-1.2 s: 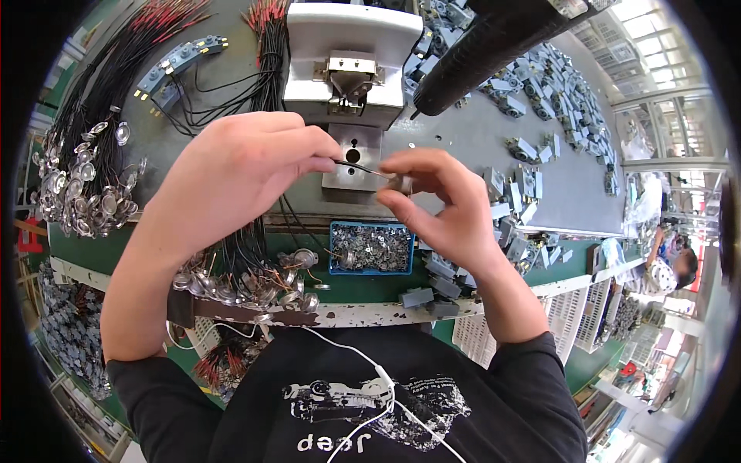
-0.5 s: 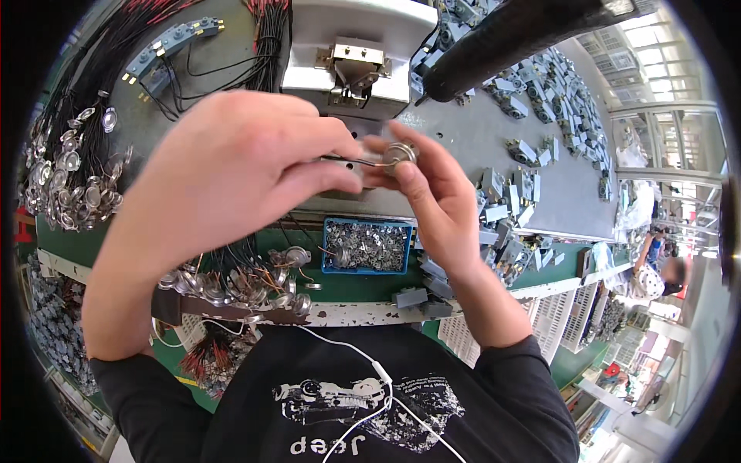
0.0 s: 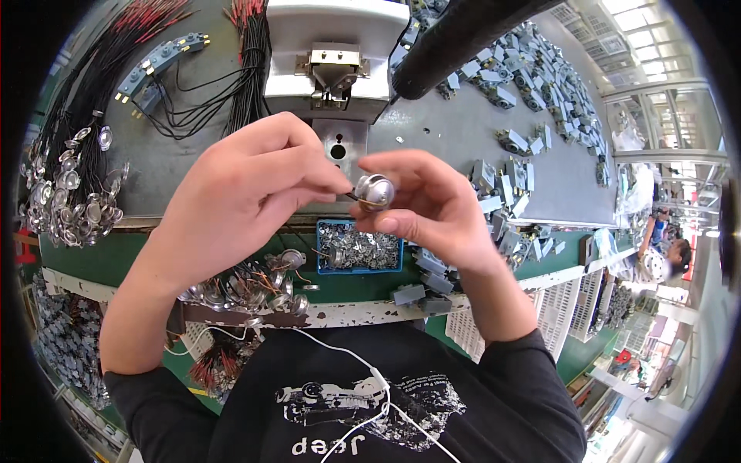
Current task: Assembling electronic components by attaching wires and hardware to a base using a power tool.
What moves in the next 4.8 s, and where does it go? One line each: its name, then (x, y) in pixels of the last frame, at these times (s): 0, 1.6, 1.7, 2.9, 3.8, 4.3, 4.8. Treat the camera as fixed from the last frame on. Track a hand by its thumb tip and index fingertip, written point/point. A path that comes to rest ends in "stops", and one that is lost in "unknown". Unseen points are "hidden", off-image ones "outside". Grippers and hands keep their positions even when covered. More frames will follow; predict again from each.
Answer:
black electric screwdriver: (475, 23) (475, 23) (475, 23) (480, 22) outside (443, 3) (438, 2)
metal disc with black wire: (374, 191) (333, 231) (333, 231) (340, 146) (329, 145) stops
left hand: (311, 191)/(328, 185) (307, 257)/(334, 239) (308, 259)/(334, 240) (321, 167)/(329, 147) (327, 168)/(335, 150) stops
right hand: (370, 212)/(354, 168) (339, 185)/(345, 118) (342, 187)/(347, 116) outside outside outside (302, 21)/outside

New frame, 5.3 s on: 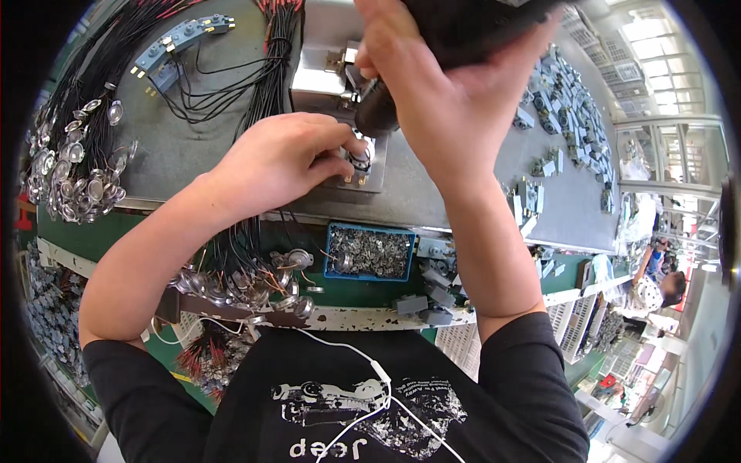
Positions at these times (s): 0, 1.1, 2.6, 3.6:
black electric screwdriver: (452, 29) outside (546, 94) (522, 79)
metal disc with black wire: (360, 155) (369, 135) (369, 150) (351, 161)
left hand: (347, 172)/(350, 153) (371, 266)/(373, 263) (358, 170)/(358, 142) (358, 175)/(359, 140)
right hand: (353, 4)/outside outside (470, 50)/(487, 27) (383, 59)/(381, 26)

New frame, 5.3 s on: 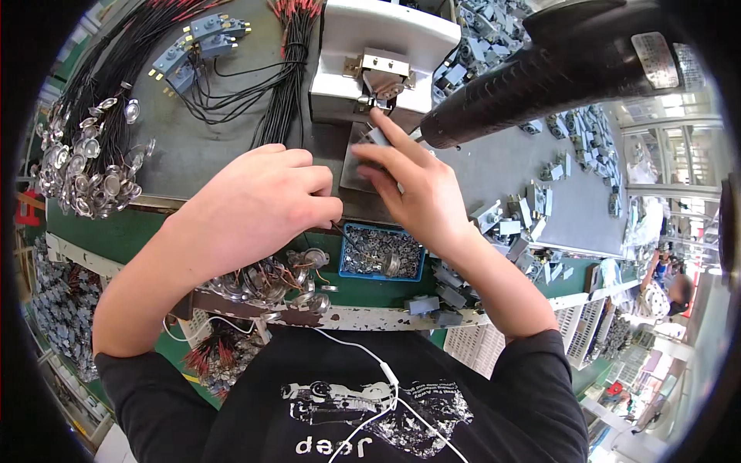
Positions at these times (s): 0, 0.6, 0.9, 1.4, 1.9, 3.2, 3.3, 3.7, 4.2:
black electric screwdriver: (556, 72) (556, 72) (556, 72) (556, 72) (556, 72) (556, 72) (556, 72) (551, 85) (449, 7)
blue-grey switch base: (376, 145) (380, 162) (381, 156) stops
metal disc with black wire: hidden (383, 266) (395, 262) (436, 242) (458, 176) (386, 159) (394, 160) (393, 156) (382, 157)
left hand: (309, 225)/(318, 220) (306, 226)/(317, 220) (307, 225)/(321, 220) (330, 212)/(349, 201) (353, 196)/(368, 180) (355, 174)/(368, 154) (356, 174)/(367, 156) (365, 174)/(361, 158) (370, 177)/(365, 161)
right hand: (371, 174)/(362, 142) (372, 188)/(377, 143) (370, 183)/(391, 146) (393, 244)/(380, 211) (424, 185)/(423, 153) (638, 107)/(683, 91) (603, 69)/(648, 47) outside outside

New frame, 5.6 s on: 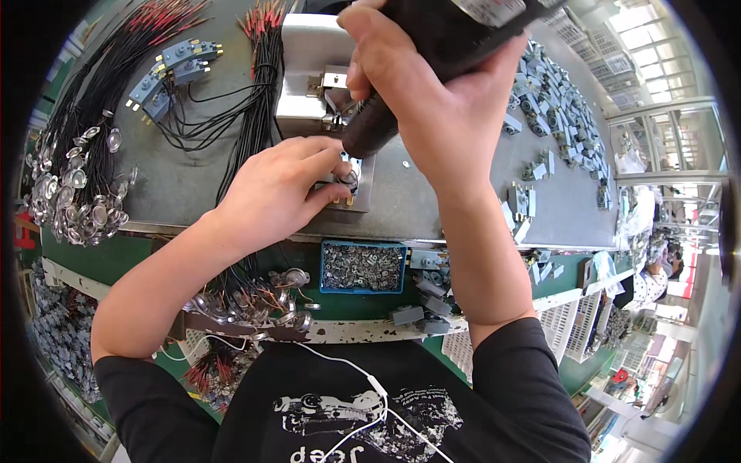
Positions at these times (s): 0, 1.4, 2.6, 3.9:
black electric screwdriver: (434, 52) (487, 54) (398, 4) (521, 114)
left hand: (341, 190)/(336, 170) (338, 282)/(342, 278) (355, 280)/(362, 270) (342, 191)/(344, 161)
right hand: (340, 42)/(372, 9) outside outside (422, 94)/(531, 10)

